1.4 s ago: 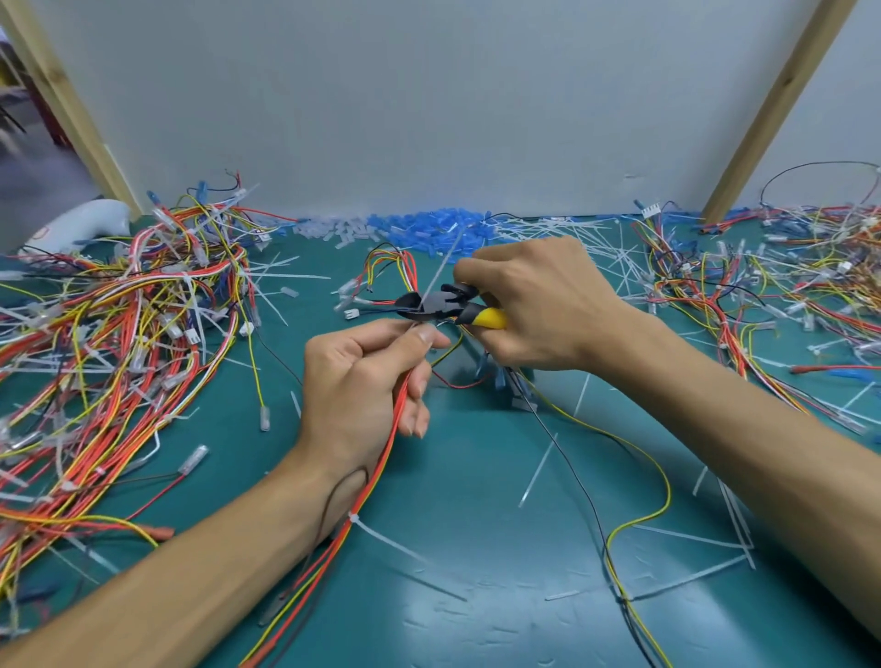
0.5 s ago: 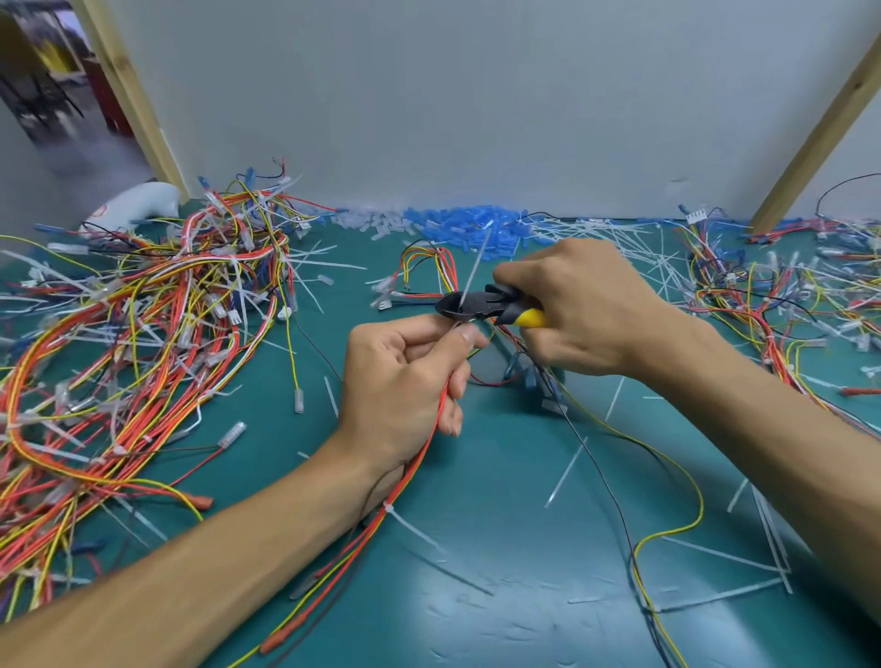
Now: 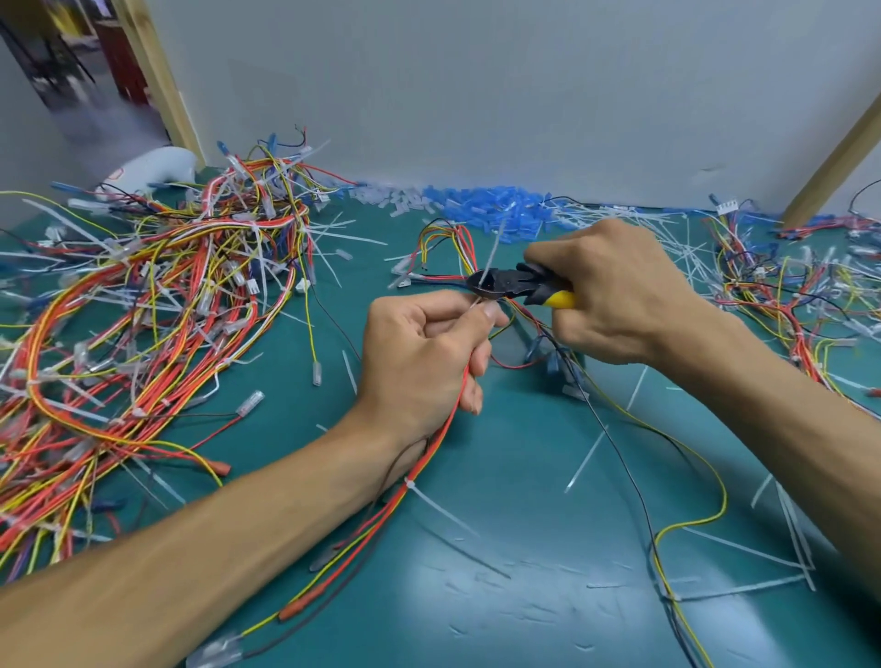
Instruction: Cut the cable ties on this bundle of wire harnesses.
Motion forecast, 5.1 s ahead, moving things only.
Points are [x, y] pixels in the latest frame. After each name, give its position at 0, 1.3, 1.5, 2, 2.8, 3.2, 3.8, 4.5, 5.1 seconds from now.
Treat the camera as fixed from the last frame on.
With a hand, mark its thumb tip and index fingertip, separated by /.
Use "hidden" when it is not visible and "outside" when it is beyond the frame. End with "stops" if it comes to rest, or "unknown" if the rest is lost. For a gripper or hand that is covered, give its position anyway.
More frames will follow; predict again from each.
yellow and black wire cutters: [533, 287] [603, 300] [612, 388] [649, 424] [731, 333] [645, 374] [653, 375] [649, 387] [654, 380]
red and yellow wire harness: [471, 355] [517, 311] [533, 324] [564, 347] [569, 307] [576, 295] [585, 316] stops
left hand: [488, 311]/[497, 335] [491, 270]/[499, 254] [511, 295]/[517, 281] [564, 355]/[518, 418] [568, 365]/[573, 378] [580, 361]/[566, 373] [578, 370]/[575, 388] [597, 382]/[604, 430] [586, 374]/[537, 415]
right hand: [567, 302]/[570, 285] [563, 372]/[587, 385] [554, 433]/[594, 455] [573, 466]/[646, 460] [651, 372]/[683, 388] [614, 386]/[649, 378] [618, 382]/[656, 379] [613, 413]/[670, 415] [657, 405]/[661, 385]

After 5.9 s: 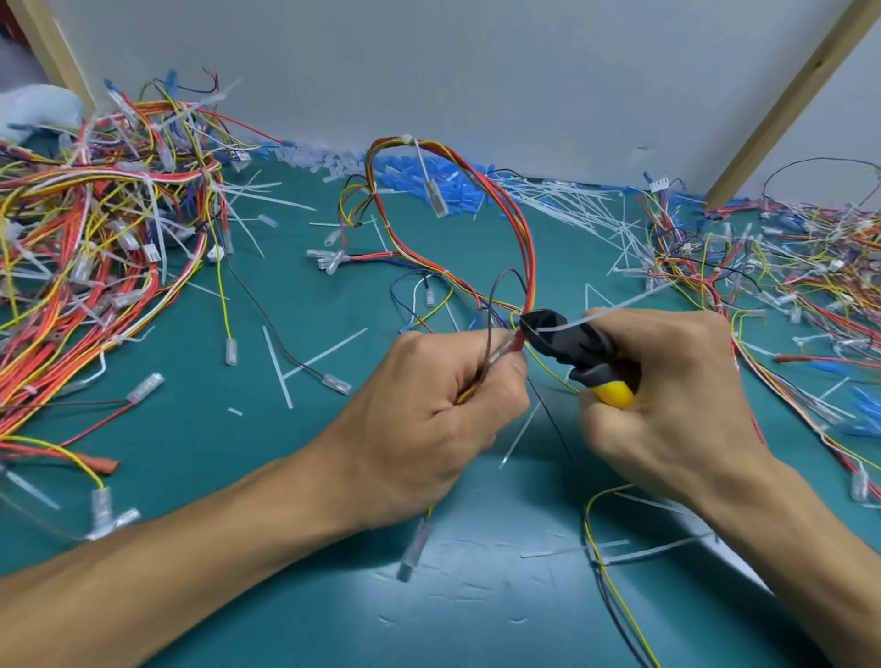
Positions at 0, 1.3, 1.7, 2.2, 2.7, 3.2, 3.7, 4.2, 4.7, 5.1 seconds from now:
yellow and black wire cutters: [595, 361] [570, 356] [565, 360] [570, 368] [571, 365] [582, 368] [578, 362] [592, 362] [574, 364] [571, 369]
red and yellow wire harness: [530, 292] [514, 284] [499, 272] [499, 271] [503, 273] [500, 276] [508, 276] [501, 278] [503, 275] [513, 280]
left hand: [523, 358]/[469, 400] [513, 350]/[455, 385] [500, 317]/[451, 369] [496, 312]/[451, 370] [502, 318]/[450, 374] [500, 318]/[449, 374] [504, 324]/[458, 380] [502, 322]/[450, 379] [507, 321]/[452, 378] [511, 331]/[459, 384]
right hand: [602, 381]/[595, 370] [581, 389]/[583, 365] [572, 392]/[585, 371] [559, 406]/[572, 389] [556, 403]/[572, 391] [564, 416]/[569, 393] [568, 406]/[578, 382] [574, 432]/[599, 396] [562, 419]/[574, 386] [567, 414]/[587, 390]

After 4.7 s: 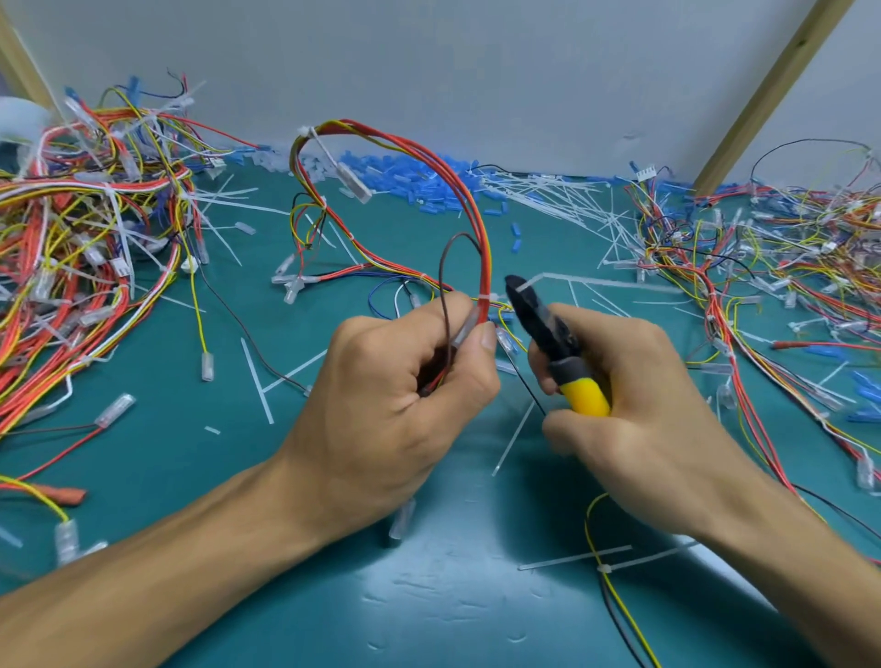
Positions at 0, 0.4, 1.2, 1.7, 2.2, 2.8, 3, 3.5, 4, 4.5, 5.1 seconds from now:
yellow and black wire cutters: [566, 365] [563, 370] [560, 362] [553, 359] [558, 370] [555, 380] [553, 384] [557, 389] [554, 392] [637, 315] [614, 307]
red and yellow wire harness: [485, 275] [496, 280] [491, 282] [493, 286] [500, 289] [504, 301] [497, 304] [499, 304] [510, 297] [495, 285] [456, 237]
left hand: [491, 324]/[436, 387] [497, 334]/[444, 393] [500, 351]/[442, 399] [484, 348]/[425, 396] [482, 355]/[414, 386] [473, 361]/[412, 388] [474, 360]/[413, 387] [471, 357]/[409, 383] [472, 354]/[412, 386] [488, 345]/[422, 398] [466, 267]/[487, 366]
right hand: [555, 424]/[567, 388] [561, 417]/[581, 391] [565, 387]/[570, 368] [575, 397]/[573, 360] [569, 399]/[539, 394] [571, 413]/[568, 396] [580, 415]/[551, 409] [574, 412]/[566, 411] [566, 425]/[582, 399] [602, 392]/[572, 363] [603, 327]/[623, 315]

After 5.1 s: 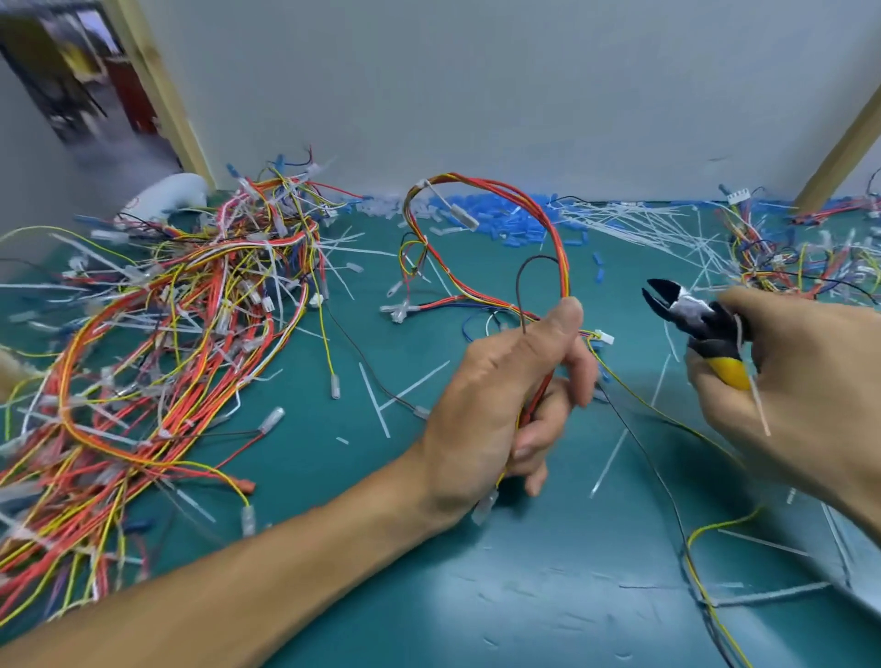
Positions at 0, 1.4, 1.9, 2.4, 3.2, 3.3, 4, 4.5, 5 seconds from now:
yellow and black wire cutters: [713, 339] [708, 398] [715, 427] [722, 457] [723, 381] [721, 378] [629, 409] [666, 351] [702, 339]
red and yellow wire harness: [563, 281] [588, 413] [578, 399] [567, 383] [592, 345] [599, 346] [555, 345] [512, 388] [539, 430]
left hand: [574, 307]/[590, 394] [647, 552]/[595, 546] [502, 338]/[557, 310] [483, 257]/[502, 250] [528, 325]/[520, 239] [527, 323]/[515, 229] [507, 266]/[524, 272] [487, 258]/[492, 255] [565, 329]/[565, 331]
right hand: [702, 358]/[723, 346] [646, 428]/[604, 427] unknown

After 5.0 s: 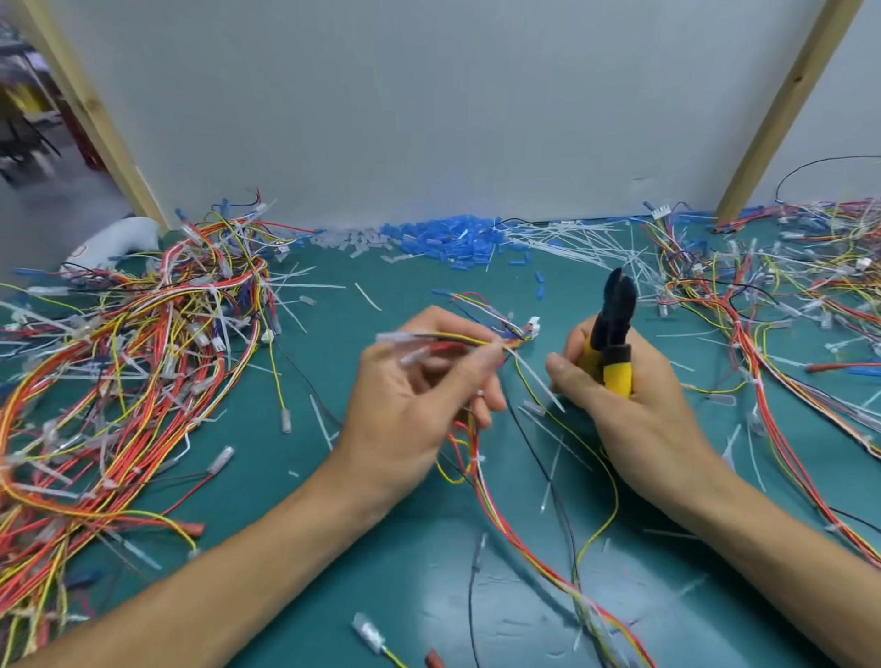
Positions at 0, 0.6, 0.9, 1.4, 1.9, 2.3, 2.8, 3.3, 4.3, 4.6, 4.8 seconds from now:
yellow and black wire cutters: [613, 351] [650, 334] [618, 337] [611, 336] [593, 349] [564, 372] [571, 379] [581, 392] [586, 392] [580, 380] [578, 383]
red and yellow wire harness: [472, 448] [461, 448] [453, 432] [460, 445] [470, 450] [473, 462] [475, 471] [472, 477] [473, 478] [465, 468] [465, 473]
left hand: [490, 351]/[490, 353] [457, 330]/[461, 339] [440, 318]/[437, 330] [459, 328]/[462, 334] [445, 331]/[471, 340] [461, 343]/[495, 359] [470, 352]/[493, 375] [494, 354]/[491, 389] [491, 355]/[491, 393] [470, 338]/[477, 373] [482, 352]/[480, 391]
right hand: [547, 355]/[567, 365] [576, 346]/[607, 341] [564, 363]/[584, 354] [556, 341]/[582, 340] [563, 359]/[588, 337] [567, 389]/[577, 361] [547, 387]/[582, 387] [563, 393]/[595, 408] [581, 407]/[603, 407] [563, 389]/[597, 389] [557, 394]/[598, 395]

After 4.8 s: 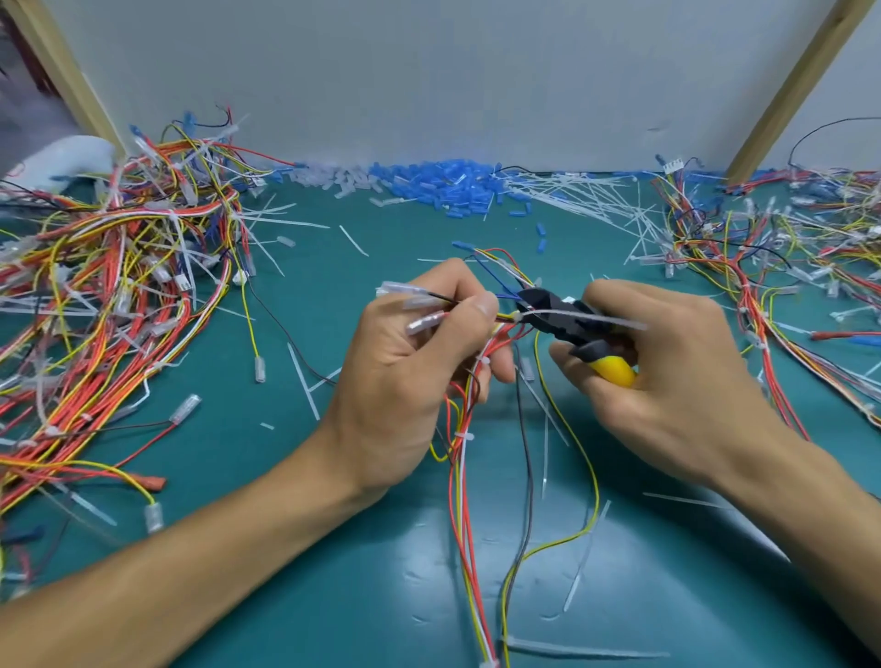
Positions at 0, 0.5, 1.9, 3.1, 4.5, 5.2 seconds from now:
yellow and black wire cutters: [586, 337] [594, 342] [597, 365] [616, 315] [653, 291] [593, 333]
red and yellow wire harness: [461, 430] [457, 436] [456, 462] [416, 372] [462, 416] [450, 409]
left hand: [486, 295]/[481, 339] [489, 308]/[479, 343] [506, 317]/[492, 359] [436, 258]/[436, 256] [522, 356]/[532, 324] [486, 313]/[502, 315]
right hand: [561, 349]/[609, 350] [593, 360]/[604, 350] [623, 390]/[605, 379] [606, 343]/[617, 351] [587, 302]/[608, 308] [600, 361]/[596, 330]

